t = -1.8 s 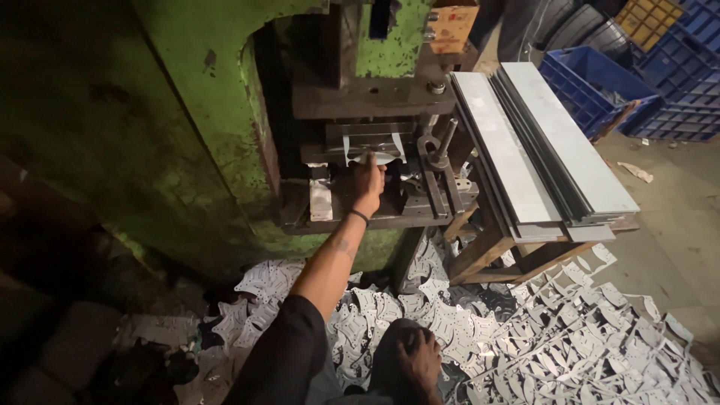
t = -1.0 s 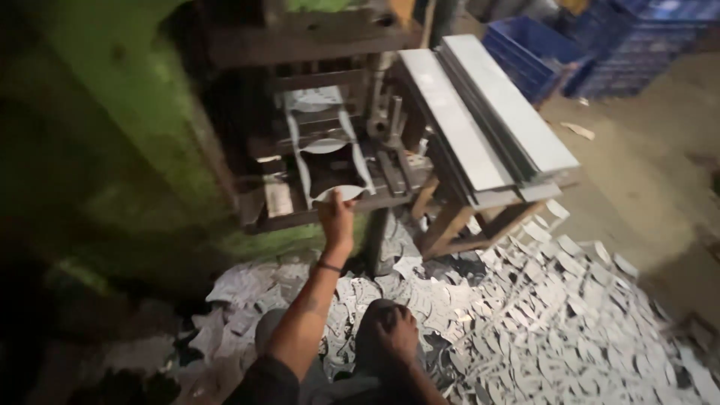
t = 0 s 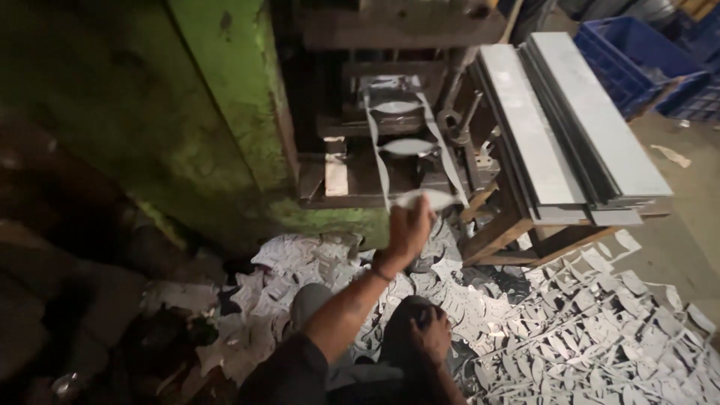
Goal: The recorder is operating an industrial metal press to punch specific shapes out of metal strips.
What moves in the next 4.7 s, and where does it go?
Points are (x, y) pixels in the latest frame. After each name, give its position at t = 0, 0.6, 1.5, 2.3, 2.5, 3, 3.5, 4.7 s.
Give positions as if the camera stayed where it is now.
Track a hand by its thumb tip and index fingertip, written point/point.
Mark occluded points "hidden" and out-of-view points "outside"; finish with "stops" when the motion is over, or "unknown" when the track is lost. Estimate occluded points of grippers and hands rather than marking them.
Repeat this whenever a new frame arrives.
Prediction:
punched metal strip: (408, 147) (393, 179) (398, 180) (397, 186) (399, 187) (410, 181) (397, 189) (397, 186)
left hand: (423, 199)/(429, 213) (402, 240)/(412, 262) (407, 243)/(413, 266) (368, 309)/(372, 314) (371, 311)/(373, 317) (368, 185)/(388, 185) (374, 246)/(386, 244) (376, 246)/(386, 238)
right hand: (410, 320)/(430, 307) (412, 315)/(427, 306) (427, 204)/(436, 180) (429, 207)/(438, 179) (428, 208)/(438, 179) (446, 205)/(449, 179) (437, 272)/(443, 240) (437, 273)/(446, 240)

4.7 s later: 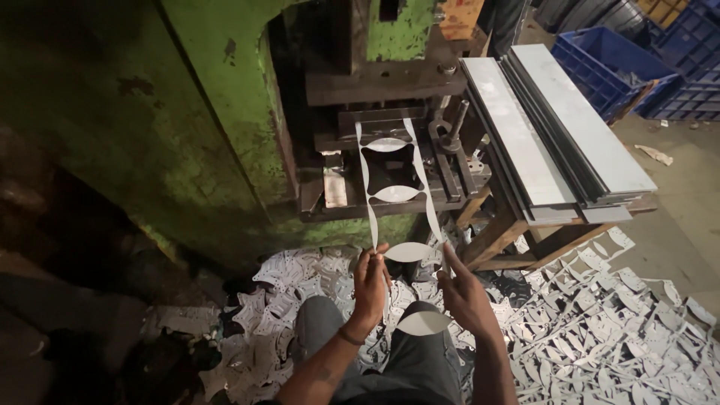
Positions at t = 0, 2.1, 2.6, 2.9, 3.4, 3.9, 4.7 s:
punched metal strip: (396, 195) (676, 192) hidden hidden hidden hidden hidden
left hand: (379, 255)/(388, 247) outside (423, 330)/(423, 314) (383, 329)/(383, 322) (390, 343)/(389, 336) stops

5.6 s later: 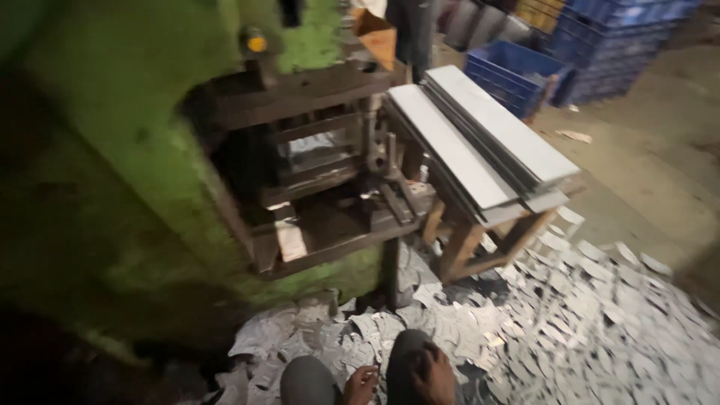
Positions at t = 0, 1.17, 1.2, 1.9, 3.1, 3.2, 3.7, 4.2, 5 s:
punched metal strip: hidden hidden hidden hidden (319, 174) (323, 175) (320, 183) (326, 191) (325, 169)
left hand: (379, 368)/(378, 363) (369, 366)/(369, 363) (369, 366)/(369, 363) (368, 366)/(368, 360) (318, 172)/(332, 190) (321, 171)/(334, 188) (339, 221)/(344, 223) (339, 227)/(353, 238) (306, 189)/(317, 192)
right hand: (409, 368)/(418, 348) (406, 363)/(411, 348) (406, 362)/(410, 348) (405, 359)/(408, 343) (397, 349)/(411, 335) (396, 348)/(408, 336) (397, 346)/(408, 334) (394, 299)/(397, 289) (353, 178)/(355, 172)

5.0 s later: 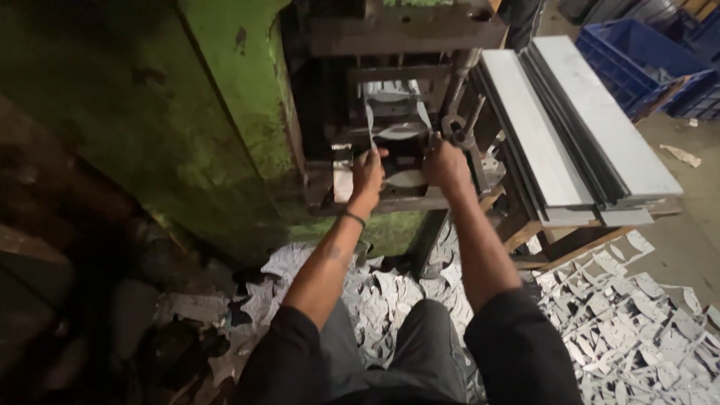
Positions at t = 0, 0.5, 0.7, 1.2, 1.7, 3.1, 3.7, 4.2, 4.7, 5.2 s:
punched metal strip: (401, 133) (402, 186) (401, 190) (402, 189) (402, 188) (401, 196) (401, 195) (398, 197) (395, 194) (398, 200)
left hand: (376, 149)/(386, 154) (377, 214)/(387, 221) (378, 218)/(388, 223) (372, 192)/(382, 200) (376, 174)/(379, 166) (381, 241)/(385, 228) (382, 241)/(387, 229) (380, 243)/(386, 231) (383, 254)/(385, 237) (378, 259)/(384, 268)
right hand: (428, 149)/(432, 143) (430, 217)/(438, 194) (431, 217)/(439, 194) (430, 217)/(439, 193) (435, 216)/(441, 190) (442, 286)/(452, 256) (443, 288)/(453, 257) (442, 291)/(454, 258) (440, 291)/(452, 257) (436, 290)/(448, 258)

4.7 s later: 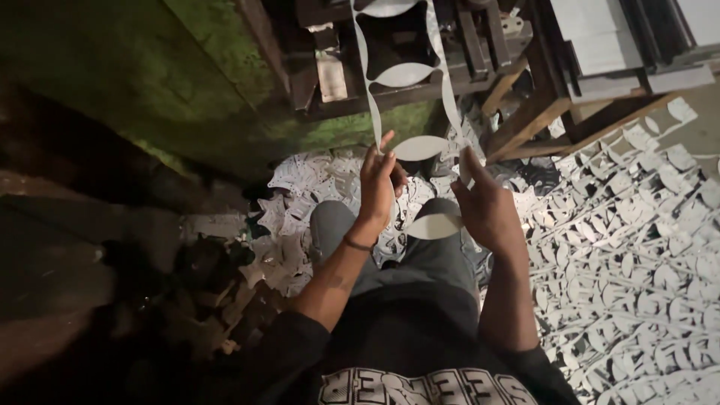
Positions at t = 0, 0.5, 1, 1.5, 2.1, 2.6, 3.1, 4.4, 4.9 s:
punched metal strip: (404, 77) (407, 84) (402, 86) (448, 104) hidden hidden hidden hidden hidden
left hand: (390, 152)/(392, 133) (386, 159)/(393, 168) (388, 169)/(380, 139) (428, 213)/(426, 179) (372, 226)/(377, 226) (379, 229)/(383, 228) (379, 229)/(382, 229) (384, 232)/(387, 231) (384, 231)/(389, 233)
right hand: (456, 188)/(471, 150) (451, 187)/(467, 151) (439, 151)/(453, 116) (493, 105)/(485, 104) unknown

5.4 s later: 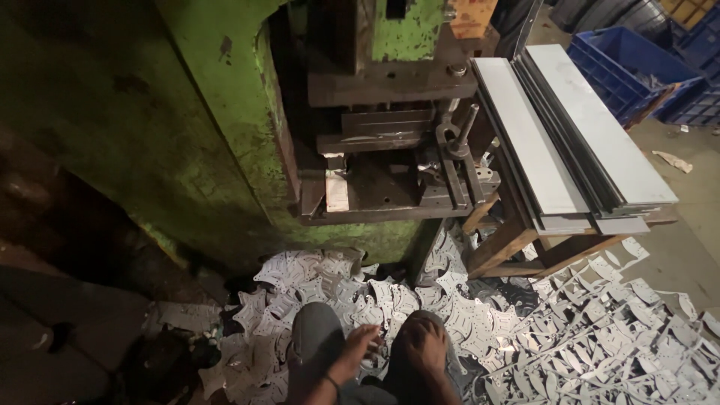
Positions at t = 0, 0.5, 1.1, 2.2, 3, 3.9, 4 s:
punched metal strip: (388, 120) (388, 120) (396, 144) (400, 157) (405, 191) (401, 206) (403, 205)
left hand: (377, 326)/(381, 331) (390, 193)/(397, 207) (389, 142)/(401, 162) (398, 191)/(407, 201) (405, 236)/(419, 245) (418, 278)/(424, 282) (393, 261)/(404, 265)
right hand: (405, 334)/(409, 322) (404, 332)/(410, 320) (399, 328)/(411, 322) (401, 324)/(413, 320) (400, 327)/(413, 321) (438, 226)/(443, 203) (436, 222)/(441, 201)

